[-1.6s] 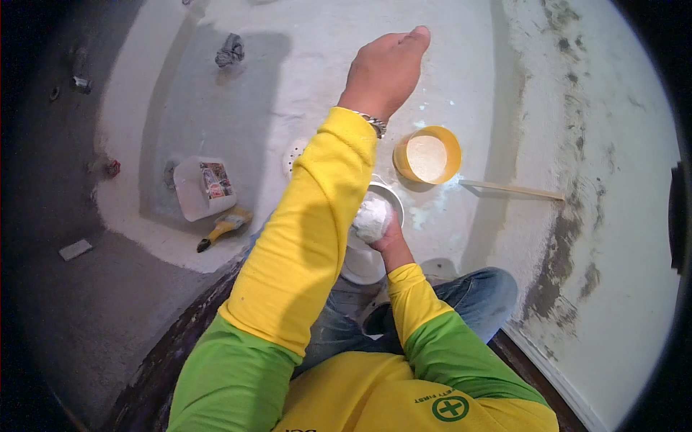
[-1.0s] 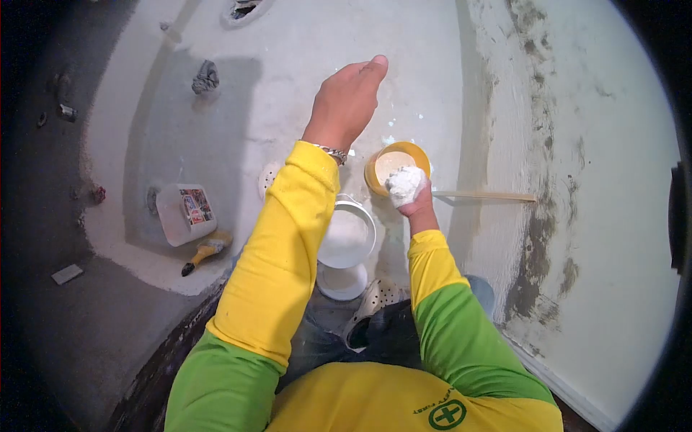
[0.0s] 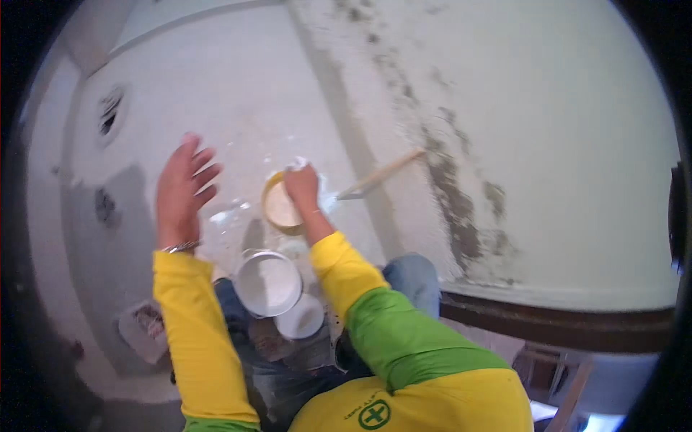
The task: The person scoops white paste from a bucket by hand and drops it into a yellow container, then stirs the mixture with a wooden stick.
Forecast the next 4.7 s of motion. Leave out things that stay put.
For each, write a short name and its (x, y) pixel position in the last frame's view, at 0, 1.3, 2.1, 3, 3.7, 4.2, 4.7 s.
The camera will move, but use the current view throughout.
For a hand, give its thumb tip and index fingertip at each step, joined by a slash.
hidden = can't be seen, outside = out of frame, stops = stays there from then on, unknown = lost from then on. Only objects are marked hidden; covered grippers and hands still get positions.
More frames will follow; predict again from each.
wooden stirring stick: (381, 175) (337, 172) (300, 193) (320, 198) (318, 186) (320, 190) (322, 184)
left hand: (190, 136)/(200, 140) (171, 141)/(185, 147) (170, 137)/(183, 144) (160, 134)/(178, 135) (159, 128)/(182, 130) (174, 123)/(195, 126) (166, 130)/(187, 132)
right hand: (289, 167)/(298, 163) (351, 161)/(356, 173) (292, 192)/(301, 196) (317, 196)/(322, 200) (315, 183)/(318, 184) (316, 188)/(320, 190) (318, 183)/(322, 187)

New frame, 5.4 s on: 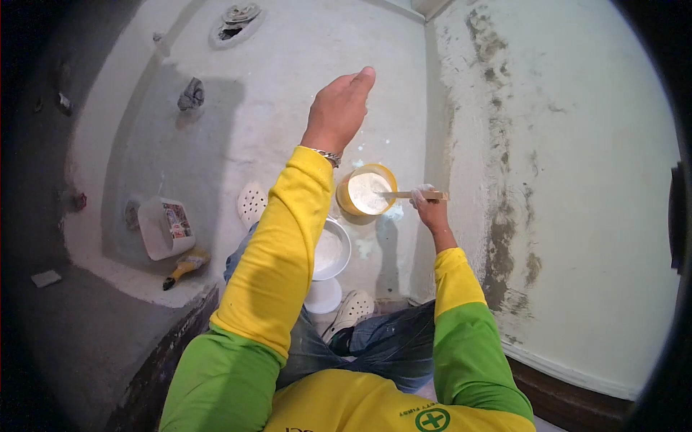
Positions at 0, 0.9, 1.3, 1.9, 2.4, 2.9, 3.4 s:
wooden stirring stick: (411, 194) (392, 203) (382, 180) (378, 190) (385, 197) (397, 196) (397, 190)
left hand: (375, 71)/(364, 82) (379, 74)/(367, 84) (371, 72)/(360, 81) (361, 69)/(360, 83) (362, 71)/(361, 86) (366, 70)/(360, 83) (361, 67)/(364, 87)
right hand: (412, 193)/(414, 194) (399, 200)/(397, 200) (383, 179)/(384, 179) (381, 191)/(382, 192) (388, 194)/(388, 192) (399, 193)/(398, 193) (402, 186)/(404, 189)

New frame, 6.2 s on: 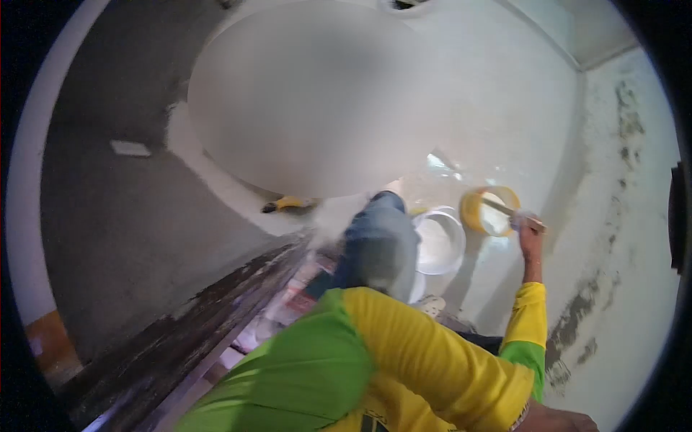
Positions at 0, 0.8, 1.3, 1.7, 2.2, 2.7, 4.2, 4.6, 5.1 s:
wooden stirring stick: (511, 214) (534, 215) (524, 213) (522, 217) (532, 223) (532, 225) (527, 208) (520, 211) (528, 221)

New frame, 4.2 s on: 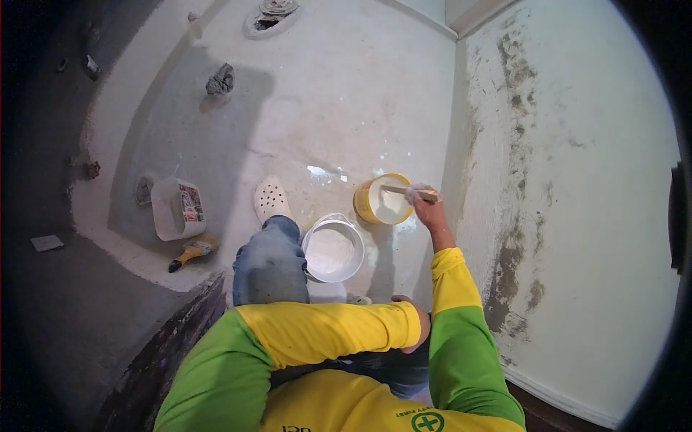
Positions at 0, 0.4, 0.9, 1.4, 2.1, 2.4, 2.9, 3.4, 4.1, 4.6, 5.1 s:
wooden stirring stick: (408, 191) (401, 196) (415, 201) (474, 237) (439, 238) (442, 241) (480, 243) (455, 239) stops
left hand: (396, 345)/(401, 331) (397, 343)/(400, 331) (398, 343)/(402, 331) (458, 273)/(449, 244) (410, 111)/(395, 110) (414, 111)/(399, 112) (427, 116)/(411, 115) (431, 127)/(415, 126) (423, 124)/(408, 125) (421, 126)/(406, 130) (422, 119)/(406, 124)
right hand: (412, 193)/(411, 192) (410, 196)/(409, 194) (419, 197)/(418, 197) (460, 229)/(459, 226) (459, 246)/(459, 242) (457, 245)/(457, 241) (501, 249)/(499, 247) (471, 236)/(467, 238) (375, 249)/(374, 247) (311, 239)/(311, 233) (327, 246)/(332, 245)

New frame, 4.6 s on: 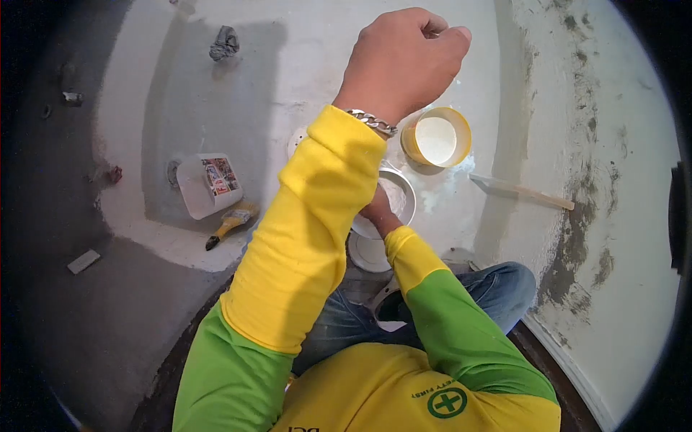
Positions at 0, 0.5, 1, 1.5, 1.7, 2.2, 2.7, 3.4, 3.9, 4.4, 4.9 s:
left hand: (461, 37)/(441, 47) (460, 26)/(440, 38) (447, 24)/(429, 36) (466, 21)/(448, 32) (469, 24)/(450, 34) (485, 39)/(467, 51) (495, 47)/(473, 53) (476, 29)/(454, 36) (488, 27)/(466, 34) (489, 36)/(468, 41) (486, 41)/(463, 42)
right hand: (354, 191)/(354, 183) (374, 198)/(379, 195) (362, 195)/(373, 191) (361, 192)/(367, 198) (358, 190)/(361, 198) (357, 180)/(357, 192) (349, 180)/(346, 185) (367, 184)/(356, 190) (382, 181)/(371, 185) (387, 182)/(377, 186) (390, 184)/(381, 189)

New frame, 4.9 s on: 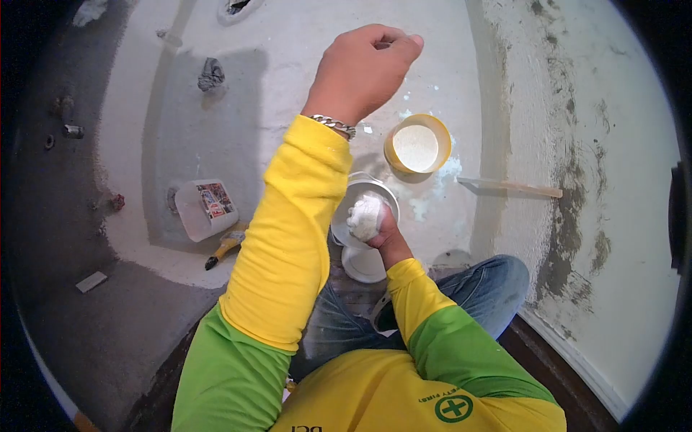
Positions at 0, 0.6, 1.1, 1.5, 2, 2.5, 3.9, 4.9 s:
left hand: (415, 41)/(401, 47) (341, 33)/(333, 44) (348, 37)/(337, 43) (363, 34)/(350, 40) (376, 27)/(367, 37) (333, 13)/(335, 26) (315, 15)/(321, 30) (296, 15)/(306, 30)
right hand: (371, 194)/(362, 200) (401, 164)/(395, 169) (433, 126)/(421, 124) (421, 132)/(422, 135) (428, 139)/(430, 141) (418, 167)/(415, 157) (357, 205)/(368, 208) (349, 212)/(360, 217)

